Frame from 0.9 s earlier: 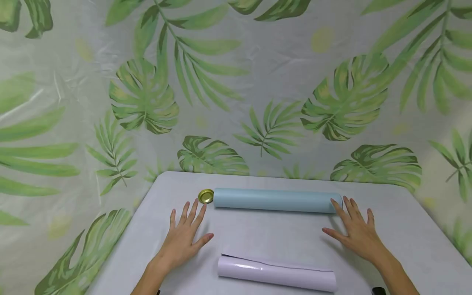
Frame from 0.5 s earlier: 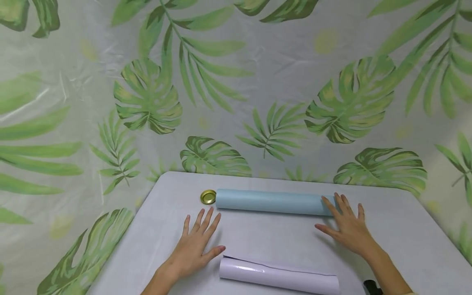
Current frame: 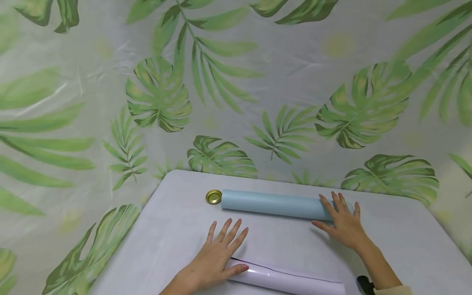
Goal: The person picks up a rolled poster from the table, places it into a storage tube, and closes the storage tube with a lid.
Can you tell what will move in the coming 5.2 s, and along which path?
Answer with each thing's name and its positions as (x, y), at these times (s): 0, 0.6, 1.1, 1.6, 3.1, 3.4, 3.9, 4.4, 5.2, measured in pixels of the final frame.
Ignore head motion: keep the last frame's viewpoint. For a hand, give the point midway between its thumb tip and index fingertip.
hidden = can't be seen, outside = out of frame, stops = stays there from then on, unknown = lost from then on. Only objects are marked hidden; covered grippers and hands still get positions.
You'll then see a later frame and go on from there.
rolled lavender poster: (285, 280) (285, 280) (286, 281) (271, 268) (206, 216) (209, 215) (212, 217) (218, 219) (221, 219)
light blue storage tube: (286, 206) (286, 206) (287, 208) (290, 210) (334, 221) (331, 222) (330, 226) (323, 226) (317, 224)
left hand: (251, 245) (263, 266) (260, 271) (249, 260) (188, 219) (190, 218) (194, 216) (206, 216) (218, 217)
right hand: (318, 207) (314, 208) (313, 209) (315, 211) (364, 228) (360, 229) (359, 231) (354, 229) (350, 228)

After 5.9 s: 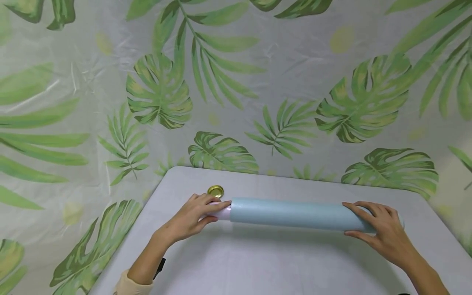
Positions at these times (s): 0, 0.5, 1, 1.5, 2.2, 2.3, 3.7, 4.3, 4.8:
rolled lavender poster: (222, 211) (223, 214) (222, 216) (214, 206) (215, 210) (215, 210) (219, 212) stops
light blue storage tube: (315, 216) (315, 218) (313, 219) (314, 217) (315, 220) (315, 220) (309, 220) (305, 220) (303, 220)
left hand: (227, 212) (228, 214) (226, 214) (209, 192) (203, 200) (203, 200) (218, 206) (222, 206) (225, 207)
right hand: (347, 219) (347, 221) (346, 223) (348, 221) (349, 224) (349, 224) (340, 223) (336, 224) (334, 225)

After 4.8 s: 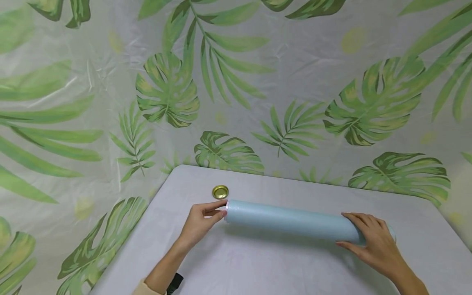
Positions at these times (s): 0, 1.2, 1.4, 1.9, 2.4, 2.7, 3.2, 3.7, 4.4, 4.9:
round gold lid: (221, 192) (221, 192) (221, 192) (219, 194) (211, 209) (213, 211) (217, 203) (229, 206) (228, 207) (229, 211)
left hand: (231, 207) (221, 197) (222, 200) (222, 204) (219, 208) (219, 209) (225, 201) (234, 204) stops
right hand: (341, 229) (342, 235) (345, 236) (346, 236) (346, 236) (347, 237) (346, 236) (343, 235) (337, 235) (335, 234)

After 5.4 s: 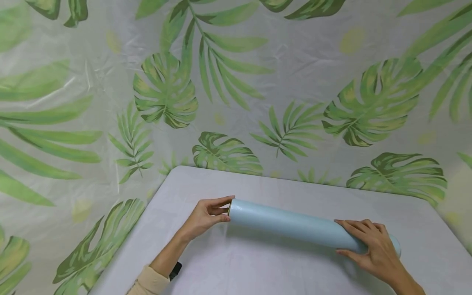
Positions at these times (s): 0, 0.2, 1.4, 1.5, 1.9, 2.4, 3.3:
light blue storage tube: (311, 228) (311, 232) (308, 231) (308, 230) (310, 231) (308, 234) (301, 230)
right hand: (338, 234) (337, 236) (332, 236) (332, 236) (333, 237) (329, 240) (319, 233)

